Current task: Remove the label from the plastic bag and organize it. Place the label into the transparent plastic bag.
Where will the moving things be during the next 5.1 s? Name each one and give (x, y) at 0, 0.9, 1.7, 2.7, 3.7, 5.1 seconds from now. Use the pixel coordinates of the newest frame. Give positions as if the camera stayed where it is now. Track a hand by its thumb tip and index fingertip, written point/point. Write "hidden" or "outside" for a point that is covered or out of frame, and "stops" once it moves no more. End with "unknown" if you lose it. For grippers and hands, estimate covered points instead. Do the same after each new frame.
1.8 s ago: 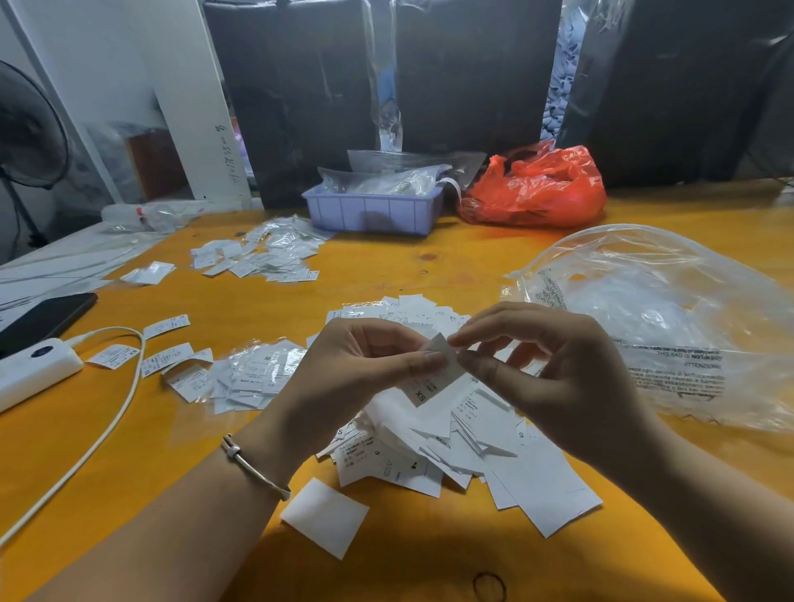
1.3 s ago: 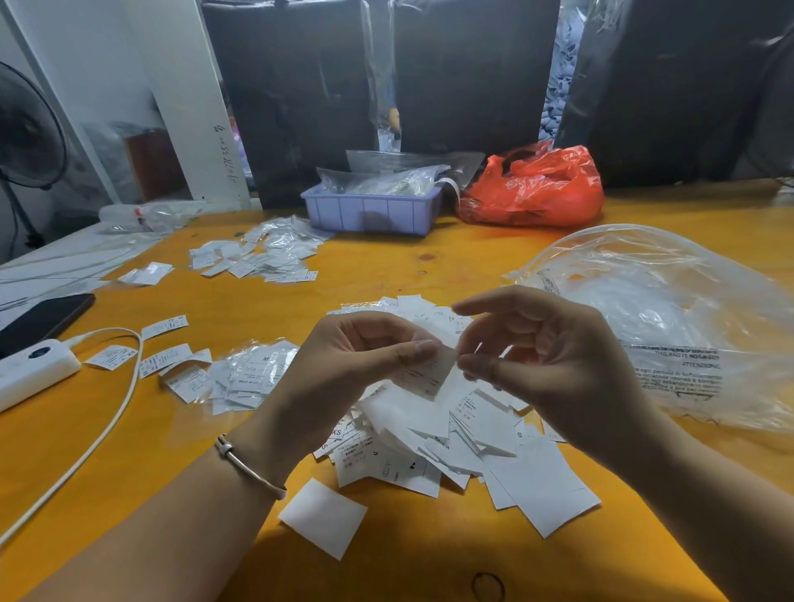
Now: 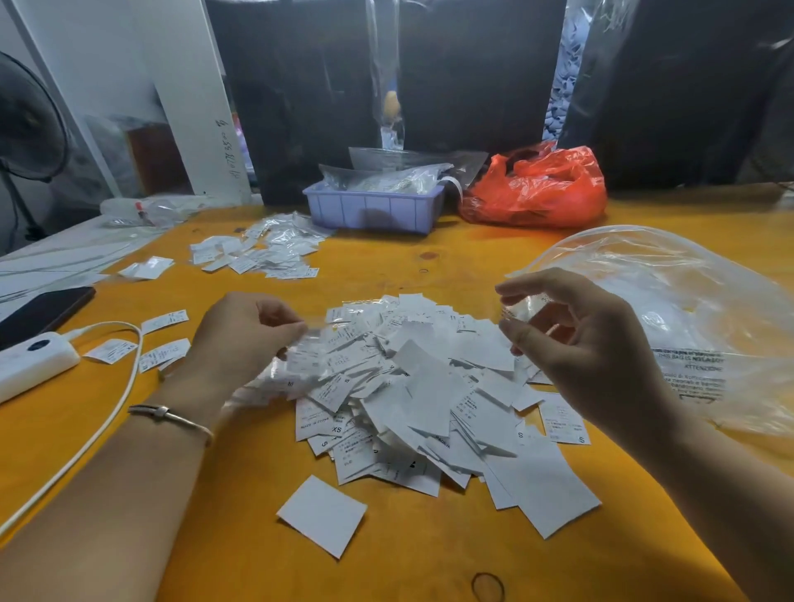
small clear plastic bag: hidden hidden hidden hidden (454, 361) (435, 363)
left hand: (304, 324)/(302, 327) (356, 329)/(350, 303) (368, 335)/(364, 313) (368, 333)/(368, 319) (442, 338)/(437, 301) (422, 336)/(421, 352)
right hand: (502, 321)/(497, 286) (611, 328)/(611, 337) (605, 315)/(620, 288) (599, 316)/(629, 321) (476, 343)/(472, 347) (450, 348)/(451, 364)

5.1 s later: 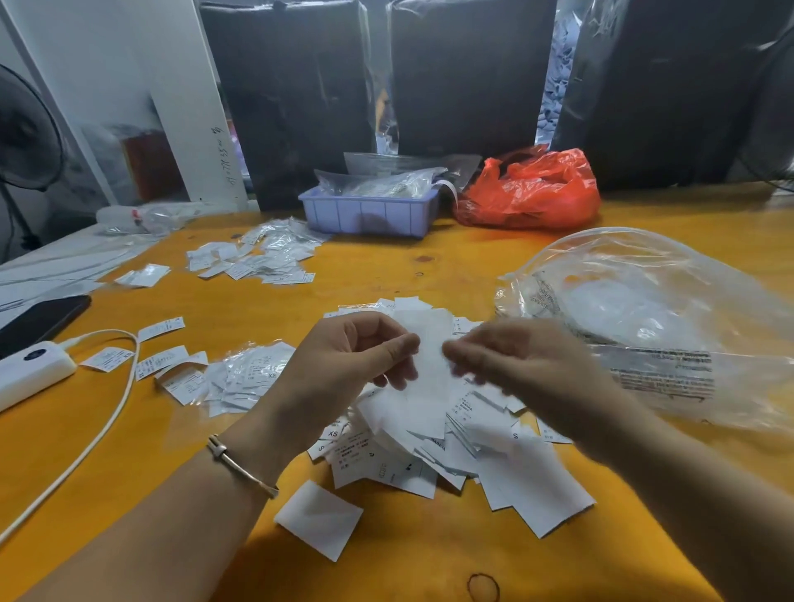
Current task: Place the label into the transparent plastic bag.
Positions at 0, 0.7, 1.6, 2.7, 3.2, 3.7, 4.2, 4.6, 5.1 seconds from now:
small clear plastic bag: (429, 366) (432, 401) (411, 375) (418, 397) (419, 393) (420, 396) (423, 399) (420, 393) (418, 388)
white printed size S label: hidden hidden (476, 316) (474, 322) (472, 332) (472, 328) (462, 354) (489, 311) (486, 312)
left hand: (416, 340)/(416, 355) (435, 388)/(432, 392) (404, 344)/(404, 343) (431, 379)/(430, 375) (426, 366)/(428, 363) (427, 368)/(428, 365) (429, 372)/(434, 372) (424, 365)/(426, 368) (422, 362)/(424, 359)
right hand: (443, 351)/(445, 366) (428, 364)/(447, 385) (494, 315)/(479, 315) (486, 323)/(486, 325) (484, 328)/(484, 328) (487, 325)/(488, 328) (475, 349)/(472, 351) (500, 310)/(499, 312) (501, 312)/(497, 312)

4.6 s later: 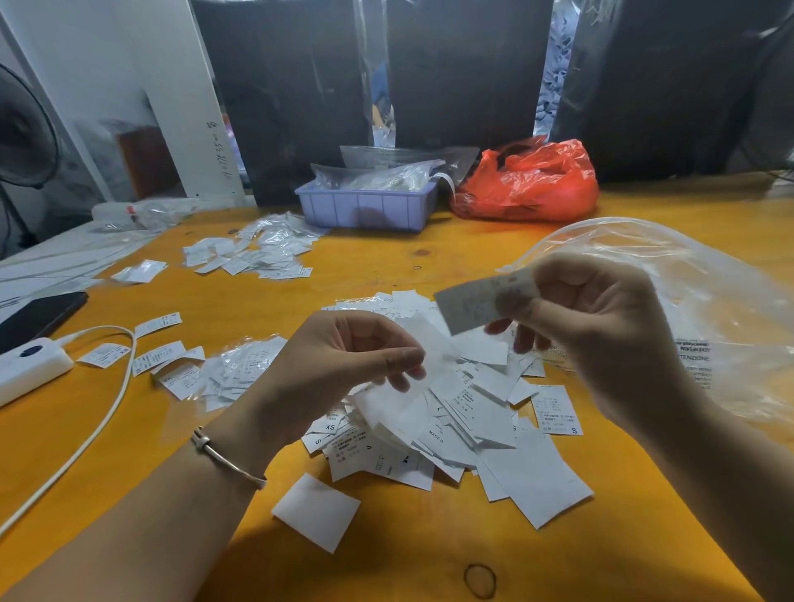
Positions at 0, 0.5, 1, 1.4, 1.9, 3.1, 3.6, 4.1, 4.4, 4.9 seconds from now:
small clear plastic bag: (416, 385) (414, 380) (413, 380) (419, 388) (431, 383) (429, 377) (439, 381) (440, 367) (413, 357) (275, 359)
white printed size S label: (485, 302) (481, 303) (469, 317) (462, 349) (451, 353) (429, 377) (439, 381) (440, 367) (413, 357) (275, 359)
left hand: (420, 357)/(422, 360) (417, 354)/(419, 351) (420, 353)/(422, 350) (426, 360)/(427, 357) (432, 371)/(435, 376) (412, 322)/(431, 350) (423, 351)/(422, 352) (422, 346)/(431, 349) (399, 351)/(395, 349) (271, 353)/(262, 352)
right hand: (495, 301)/(495, 303) (496, 302)/(493, 303) (483, 322)/(482, 323) (473, 347)/(476, 351) (474, 329)/(471, 313) (463, 354)/(449, 335) (446, 380)/(434, 335) (462, 353)/(456, 325) (460, 344)/(455, 321) (471, 335)/(465, 318)

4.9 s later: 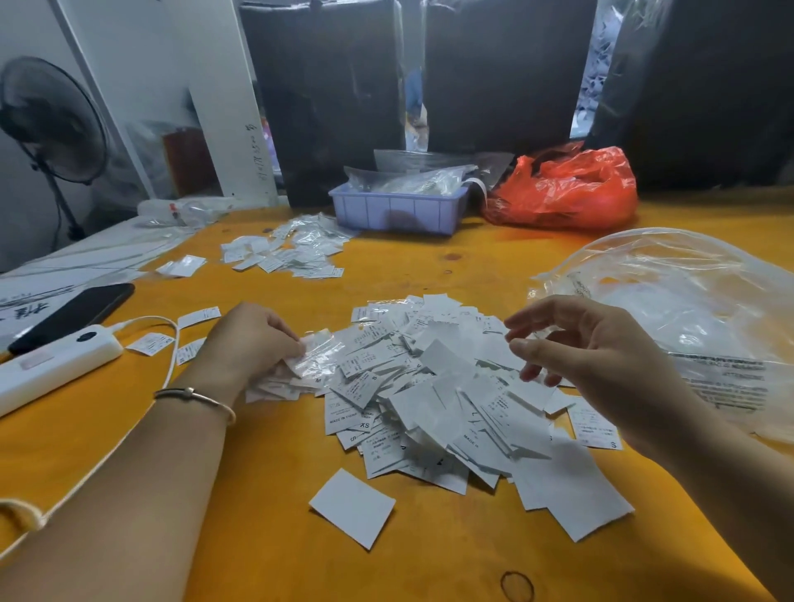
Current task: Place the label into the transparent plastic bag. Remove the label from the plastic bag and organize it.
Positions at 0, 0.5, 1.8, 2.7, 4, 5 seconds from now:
small clear plastic bag: hidden hidden (632, 305) (469, 384) (433, 360) (452, 375)
white printed size S label: hidden hidden hidden hidden (510, 355) (538, 288)
left hand: (306, 349)/(298, 349) (376, 318)/(378, 320) (418, 352)/(426, 355) (466, 370)/(464, 362) (431, 327)/(421, 345) (466, 359)/(459, 369)
right hand: (510, 342)/(505, 324) (637, 308)/(621, 304) (629, 300)/(657, 303) (476, 361)/(481, 361) (535, 341)/(536, 355) (560, 286)/(558, 283)

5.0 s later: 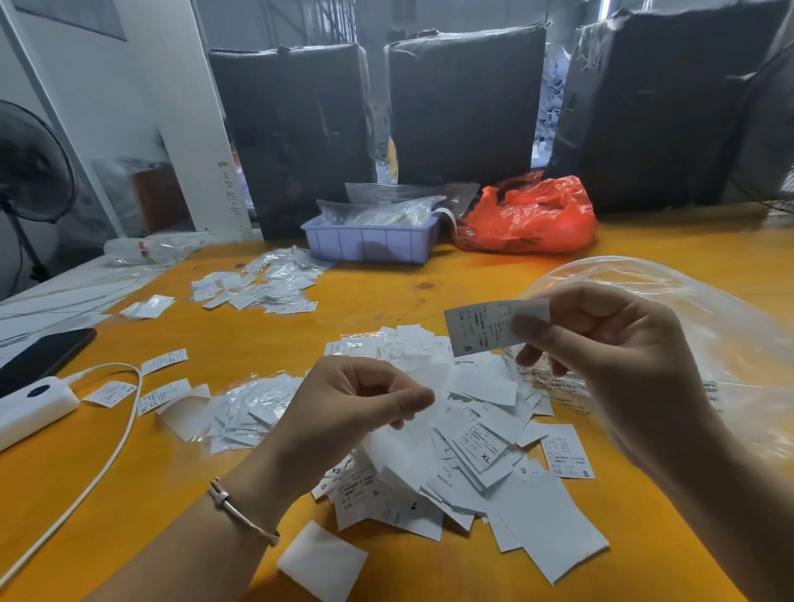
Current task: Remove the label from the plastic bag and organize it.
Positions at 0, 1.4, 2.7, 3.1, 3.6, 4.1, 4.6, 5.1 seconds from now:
small clear plastic bag: (419, 416) (433, 452) (430, 438) (425, 438) (424, 431) (415, 427) (414, 425) (417, 416)
white printed size S label: (496, 325) (461, 396) (485, 335) (475, 363) (483, 357) (488, 349) (478, 361) (490, 337)
left hand: (432, 399)/(427, 409) (444, 439)/(444, 439) (441, 403)/(442, 401) (439, 402)/(440, 400) (433, 386)/(441, 394) (426, 383)/(435, 389) (426, 378)/(435, 384) (419, 362)/(439, 372)
right hand: (517, 322)/(515, 319) (457, 388)/(460, 398) (491, 343)/(495, 276) (481, 366)/(469, 309) (489, 358)/(478, 311) (489, 348)/(492, 300) (481, 361)/(480, 315) (502, 344)/(479, 326)

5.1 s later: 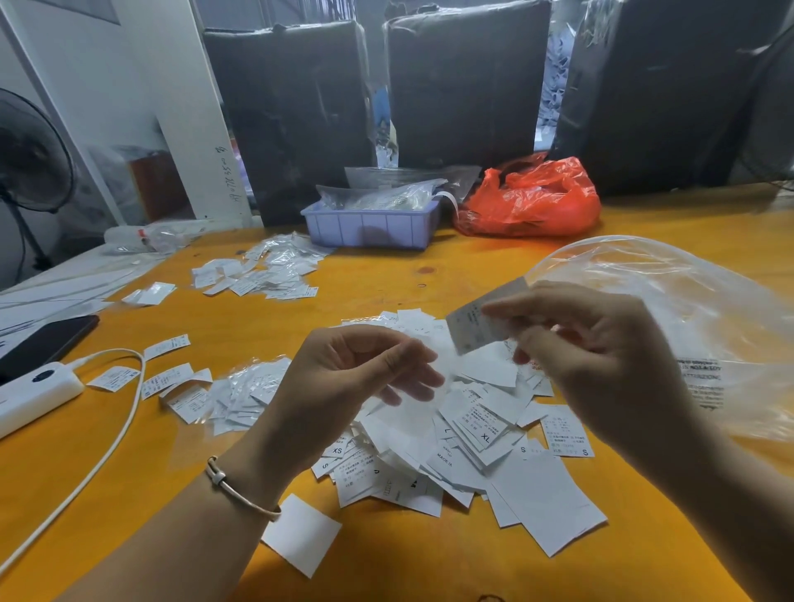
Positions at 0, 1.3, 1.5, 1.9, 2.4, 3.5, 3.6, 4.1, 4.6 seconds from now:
small clear plastic bag: (416, 395) (437, 391) (440, 395) (438, 396) (440, 398) (436, 403) (437, 402) (434, 398) (439, 406)
white printed size S label: (489, 315) (497, 303) (489, 307) (488, 320) (485, 322) (483, 350) (477, 356) (459, 386) (465, 383)
left hand: (418, 341)/(438, 351) (433, 372)/(435, 363) (444, 377)/(440, 366) (435, 371)/(437, 364) (442, 376)/(441, 374) (445, 375)/(435, 380) (438, 374)/(437, 375) (437, 372)/(444, 359) (445, 384)/(446, 373)
right hand: (501, 322)/(478, 304) (510, 306)/(520, 235) (501, 312)/(509, 245) (495, 321)/(494, 264) (494, 326)/(491, 272) (497, 340)/(468, 307) (508, 336)/(459, 315) (449, 376)/(447, 390) (450, 399)/(454, 389)

